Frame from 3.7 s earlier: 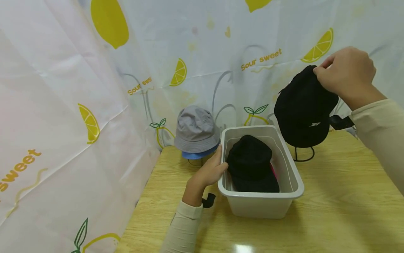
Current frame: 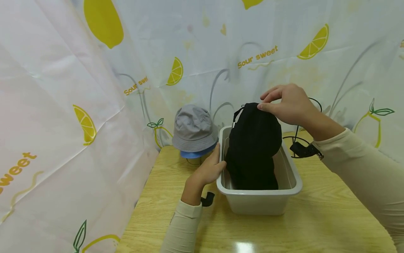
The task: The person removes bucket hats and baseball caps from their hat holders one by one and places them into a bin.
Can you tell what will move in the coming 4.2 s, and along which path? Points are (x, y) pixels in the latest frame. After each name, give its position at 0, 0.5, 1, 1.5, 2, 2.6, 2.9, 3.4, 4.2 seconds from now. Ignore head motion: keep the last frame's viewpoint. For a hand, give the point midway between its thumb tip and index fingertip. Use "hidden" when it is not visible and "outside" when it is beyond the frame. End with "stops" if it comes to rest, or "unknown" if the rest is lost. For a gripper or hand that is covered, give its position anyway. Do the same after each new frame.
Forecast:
black baseball cap with white logo: (255, 137) (257, 141) (258, 144) (257, 145) (256, 146) (254, 151) (252, 154) (250, 159) (249, 161)
right hand: (257, 106) (259, 114) (259, 115) (254, 117) (259, 118) (254, 125) (249, 129) (240, 145) (236, 153)

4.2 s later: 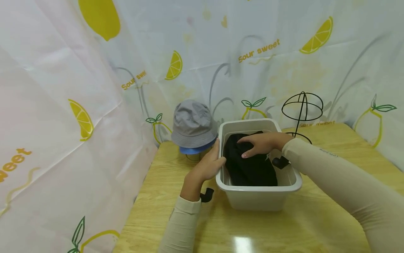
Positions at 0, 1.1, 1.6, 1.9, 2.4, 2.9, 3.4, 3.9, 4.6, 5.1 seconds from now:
left hand: (218, 146) (218, 147) (218, 147) (219, 147) (220, 146) (220, 146) (220, 147) (220, 138) (189, 105) (180, 98)
right hand: (236, 150) (249, 135) (274, 132) (274, 140) (279, 144) stops

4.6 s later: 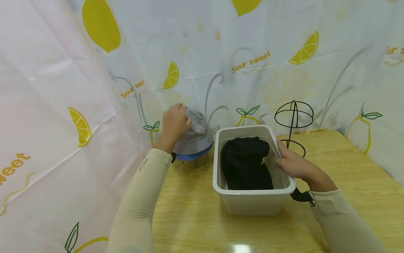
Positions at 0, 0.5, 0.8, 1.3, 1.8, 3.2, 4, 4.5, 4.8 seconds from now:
gray bucket hat: (190, 131) (190, 131) (190, 131) (191, 131) (191, 131) (194, 116) (197, 107) (206, 101) (213, 98)
left hand: (184, 112) (176, 106) (175, 109) (178, 115) (179, 114) (176, 95) (176, 85) (181, 79) (186, 78)

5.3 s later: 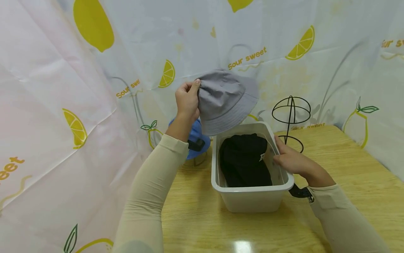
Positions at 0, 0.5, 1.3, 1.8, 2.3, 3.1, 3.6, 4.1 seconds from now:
gray bucket hat: (226, 100) (236, 111) (241, 133) (238, 138) (236, 146) (240, 153) (243, 155) (246, 157)
left hand: (195, 82) (204, 92) (210, 115) (208, 120) (213, 127) (223, 128) (232, 138) (237, 143)

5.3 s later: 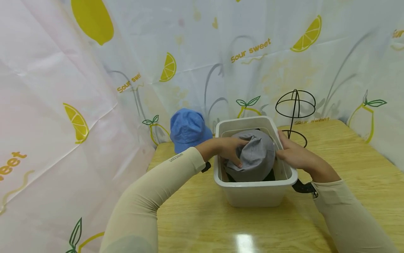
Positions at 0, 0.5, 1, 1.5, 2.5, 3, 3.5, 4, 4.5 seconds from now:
left hand: (244, 154) (243, 147) (247, 147) (248, 153) (237, 126) (221, 113) (203, 107) (192, 106) (186, 109)

